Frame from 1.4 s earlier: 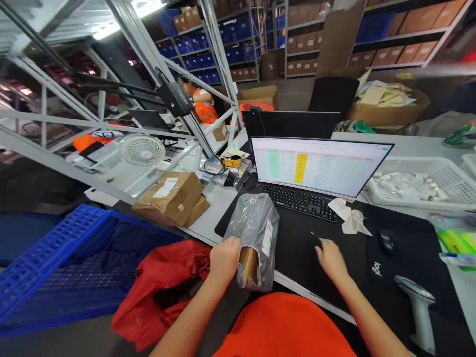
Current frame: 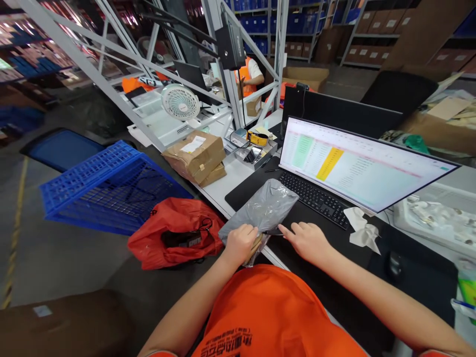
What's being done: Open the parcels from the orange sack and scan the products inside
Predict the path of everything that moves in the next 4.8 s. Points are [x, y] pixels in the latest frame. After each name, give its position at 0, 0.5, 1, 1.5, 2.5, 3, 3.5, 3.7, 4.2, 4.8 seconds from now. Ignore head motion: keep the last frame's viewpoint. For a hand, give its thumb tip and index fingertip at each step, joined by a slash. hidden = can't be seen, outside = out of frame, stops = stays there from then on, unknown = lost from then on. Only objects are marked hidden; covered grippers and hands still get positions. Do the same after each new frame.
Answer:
gray plastic mailer bag: [262, 213] [261, 210] [268, 207] [267, 206] [261, 206] [261, 218] [276, 226] [252, 222] [262, 214] [252, 201]
taped brown cardboard box: [257, 244] [254, 240] [258, 235] [259, 233] [271, 223] [268, 224] [256, 213] [261, 201] [272, 205] [265, 212]
slim black utility knife: [275, 234] [330, 191] [300, 221] [290, 224] [321, 250] [324, 253] [327, 257] stops
left hand: [254, 231]/[255, 235] [243, 229]/[247, 230] [265, 215]/[270, 210] [266, 214]/[266, 215] [273, 206]/[271, 201] [280, 197]/[279, 200] [247, 177]/[249, 182] [242, 175]/[241, 179] [268, 204]/[267, 192] [254, 247]/[251, 248]
right hand: [288, 235]/[281, 227] [331, 200]/[331, 193] [312, 227]/[307, 217] [298, 229]/[295, 219] [326, 255]/[326, 250] [290, 199]/[288, 187] [301, 207]/[301, 209] [296, 215]/[294, 215] [301, 222]/[298, 215] [274, 245]/[272, 248]

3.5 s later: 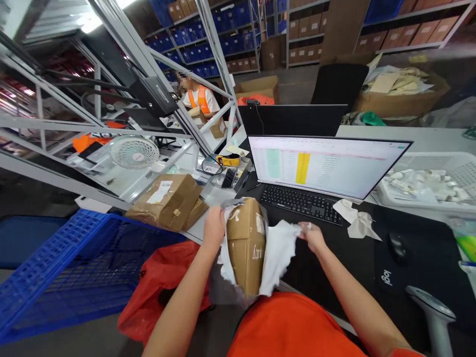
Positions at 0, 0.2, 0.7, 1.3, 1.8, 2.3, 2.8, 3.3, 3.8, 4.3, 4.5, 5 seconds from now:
gray plastic mailer bag: [271, 253] [246, 256] [250, 249] [239, 233] [246, 288] [251, 297] [247, 295] [227, 234] [242, 235] [253, 239] stops
taped brown cardboard box: [246, 246] [249, 229] [258, 234] [255, 241] [234, 239] [240, 250] [244, 252] [249, 241] [268, 247] [282, 252] stops
left hand: [225, 210]/[228, 214] [219, 209]/[220, 214] [253, 235]/[249, 221] [253, 290]/[250, 292] [210, 280]/[204, 289] [220, 308]/[214, 301] [219, 288]/[213, 300] [246, 285]/[237, 292] [264, 294]/[256, 303] [283, 311]/[280, 306] [288, 311]/[287, 307] [285, 314]/[286, 309]
right hand: [291, 220]/[292, 222] [290, 228]/[287, 228] [296, 237]/[291, 229] [276, 273]/[274, 278] [253, 258]/[268, 261] [275, 264]/[291, 269] [280, 275]/[287, 277] [274, 287]/[258, 281] [299, 285]/[287, 282] [315, 290]/[307, 289] [319, 287]/[313, 288] [317, 292]/[312, 293]

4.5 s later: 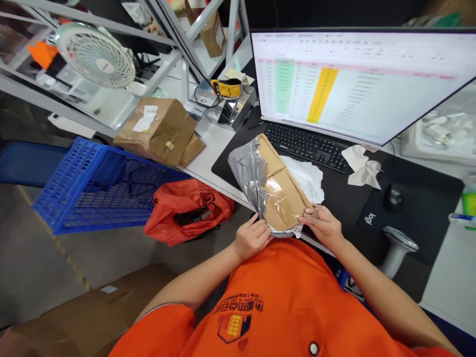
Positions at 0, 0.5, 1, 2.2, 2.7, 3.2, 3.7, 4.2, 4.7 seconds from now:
gray plastic mailer bag: [248, 174] [245, 173] [242, 174] [248, 185] [294, 175] [286, 177] [283, 173] [280, 170] [280, 171]
taped brown cardboard box: [279, 188] [276, 189] [276, 190] [274, 184] [265, 188] [252, 195] [258, 193] stops
left hand: [273, 235]/[272, 232] [270, 237]/[271, 234] [273, 236]/[271, 240] [250, 168]/[238, 146] unknown
right hand: [305, 221]/[299, 220] [303, 224]/[298, 224] [305, 221]/[300, 221] [301, 213]/[296, 214] [294, 216]/[295, 225] [276, 225]/[279, 236] [281, 223]/[292, 228] [289, 219]/[295, 224] [299, 226]/[295, 227]

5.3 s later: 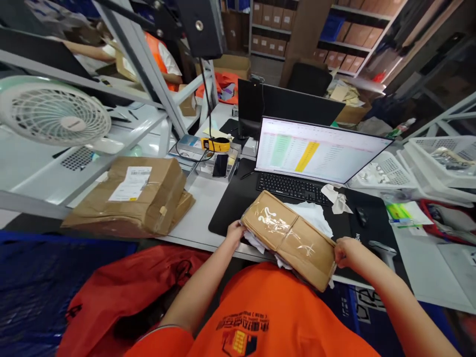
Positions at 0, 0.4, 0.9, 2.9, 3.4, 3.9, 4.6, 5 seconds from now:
gray plastic mailer bag: [305, 216] [265, 246] [270, 241] [263, 212] [259, 219] [268, 220] [278, 223] [273, 224]
taped brown cardboard box: [289, 238] [286, 241] [288, 234] [292, 230] [291, 241] [294, 243] [312, 243] [308, 244]
slim black utility knife: [325, 241] [325, 241] [325, 241] [325, 241] [325, 241] [325, 241] [321, 237] [310, 230]
left hand: [249, 228]/[244, 225] [255, 229]/[252, 226] [256, 226]/[253, 227] [249, 241]/[241, 225] [276, 259]/[265, 247] [277, 246]/[281, 249] [296, 250]/[300, 245] [288, 247]/[288, 244]
right hand: [339, 265]/[343, 268] [290, 259]/[287, 223] [270, 233]/[274, 193] [291, 268]/[323, 229] [286, 272]/[315, 237] [286, 272]/[318, 239] [325, 244]/[319, 233] unknown

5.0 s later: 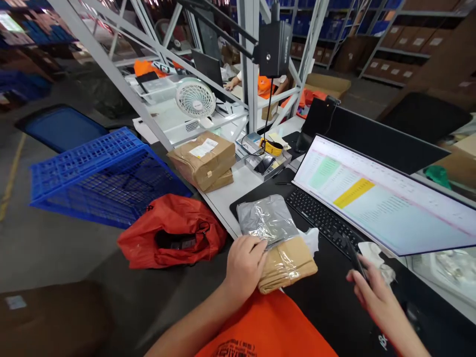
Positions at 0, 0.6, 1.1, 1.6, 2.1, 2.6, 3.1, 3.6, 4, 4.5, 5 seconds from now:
gray plastic mailer bag: [266, 220] [260, 218] [266, 215] [263, 216] [258, 212] [259, 213] [236, 234] [234, 246] [228, 243] [221, 232] [221, 232]
taped brown cardboard box: [283, 256] [280, 258] [283, 257] [281, 257] [277, 259] [286, 257] [275, 246] [269, 242] [263, 239] [259, 240] [257, 240]
slim black utility knife: [310, 264] [274, 209] [355, 243] [317, 296] stops
black computer mouse: [414, 317] [414, 317] [414, 317] [414, 317] [414, 317] [414, 317] [414, 317] [414, 317] [414, 317] [405, 310] [413, 314]
left hand: [265, 246]/[267, 245] [267, 246]/[269, 253] [271, 247]/[271, 240] [266, 241]/[267, 251] [266, 242]/[267, 246] [277, 240]/[270, 251] [217, 217]/[224, 228] [234, 232]/[233, 234] [218, 215]/[219, 209] [270, 249]/[281, 228] [268, 248]/[278, 226]

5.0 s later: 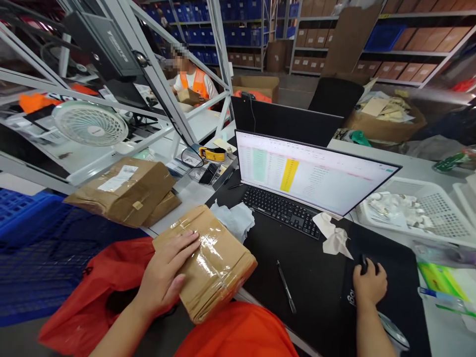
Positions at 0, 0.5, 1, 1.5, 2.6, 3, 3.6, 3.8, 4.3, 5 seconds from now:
taped brown cardboard box: [206, 262] [209, 260] [221, 256] [230, 255] [229, 252] [228, 252] [231, 245] [233, 245] [229, 249] [236, 248]
slim black utility knife: [286, 287] [286, 287] [283, 284] [140, 266] hidden hidden [219, 328] outside stops
left hand: [185, 276]/[200, 244] [182, 281]/[198, 247] [172, 289]/[192, 258] [168, 281]/[179, 279] [175, 276]/[180, 278] [179, 270]/[181, 270] [191, 261]/[196, 234] [192, 263]/[197, 236] [186, 275]/[190, 247] [196, 272]/[197, 241]
right hand: [360, 265]/[368, 259] [357, 265]/[374, 261] [288, 292]/[288, 286] [228, 255]/[231, 246] [191, 263]/[197, 242] [243, 344]/[232, 288] [298, 295]/[297, 284] [293, 277]/[298, 264] [229, 239]/[232, 223] [211, 223]/[215, 209]

